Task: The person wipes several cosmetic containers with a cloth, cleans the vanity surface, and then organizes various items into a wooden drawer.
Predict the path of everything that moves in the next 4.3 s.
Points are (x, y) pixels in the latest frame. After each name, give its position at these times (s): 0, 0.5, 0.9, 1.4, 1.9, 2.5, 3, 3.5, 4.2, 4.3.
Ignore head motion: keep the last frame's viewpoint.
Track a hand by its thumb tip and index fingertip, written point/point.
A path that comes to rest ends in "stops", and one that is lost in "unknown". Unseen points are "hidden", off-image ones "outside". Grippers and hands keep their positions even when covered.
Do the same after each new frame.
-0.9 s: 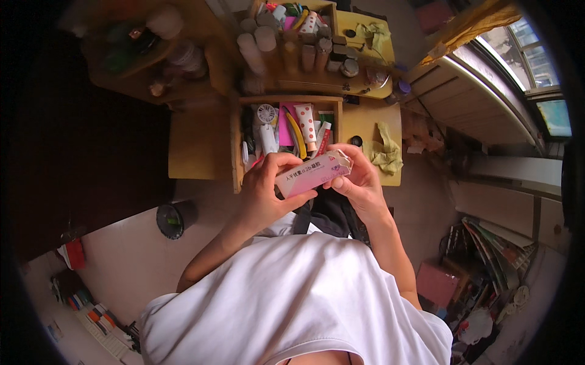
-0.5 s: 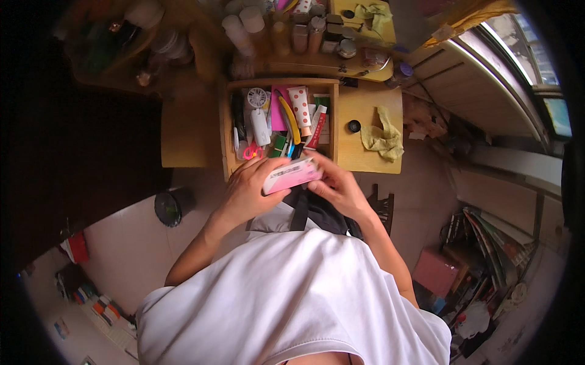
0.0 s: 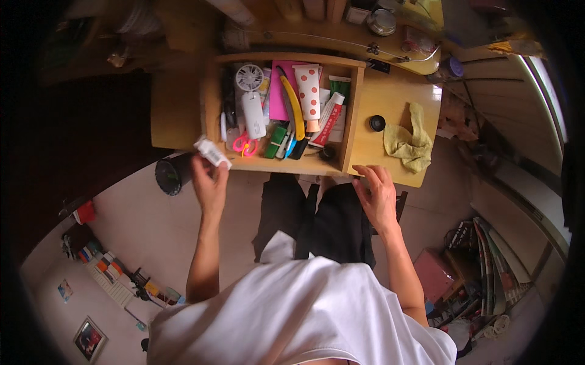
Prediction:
pink and white medicine box: (212, 153) (185, 154) (228, 127) (262, 117) (311, 104) (334, 104) (334, 104) (313, 100) (320, 110) (320, 110)
red and white toothpaste tube: (327, 120) (327, 120) (326, 131) (386, 147) (383, 155) (374, 133) (364, 108) stops
white handheld fan: (251, 99) (251, 99) (251, 99) (251, 99) (251, 99) (251, 99) (251, 99) (260, 92) (276, 101) (277, 102)
white tube with red polka dots: (309, 95) (309, 95) (309, 95) (309, 95) (309, 95) (309, 95) (309, 95) (295, 90) (305, 96) (306, 97)
yellow folding razor: (294, 106) (294, 106) (294, 106) (294, 106) (294, 106) (294, 106) (294, 106) (289, 107) (299, 120) (299, 121)
bright pink notepad: (280, 91) (280, 91) (280, 91) (280, 91) (280, 91) (280, 91) (280, 91) (278, 94) (287, 107) (288, 108)
small pink scissors: (245, 145) (245, 145) (245, 145) (245, 145) (245, 145) (245, 145) (245, 145) (245, 145) (257, 148) (258, 149)
slim white oval case: (223, 126) (223, 126) (223, 126) (223, 126) (223, 126) (223, 126) (223, 126) (223, 126) (257, 128) (258, 129)
left hand: (218, 164)/(203, 151) (196, 157)/(178, 143) (228, 137)/(214, 117) (269, 129)/(253, 111) (314, 115)/(297, 95) (219, 116)/(195, 103) (257, 129)/(237, 102) (272, 114)/(246, 92) (263, 114)/(241, 96) (261, 112)/(242, 96)
right hand: (357, 182)/(357, 167) (337, 140)/(333, 116) (349, 125)/(345, 108) (408, 157)/(411, 148) (399, 138)/(385, 134) (379, 127)/(383, 112) (381, 112)/(395, 98) (299, 117)/(321, 80) (314, 122)/(325, 92) (313, 121)/(327, 90)

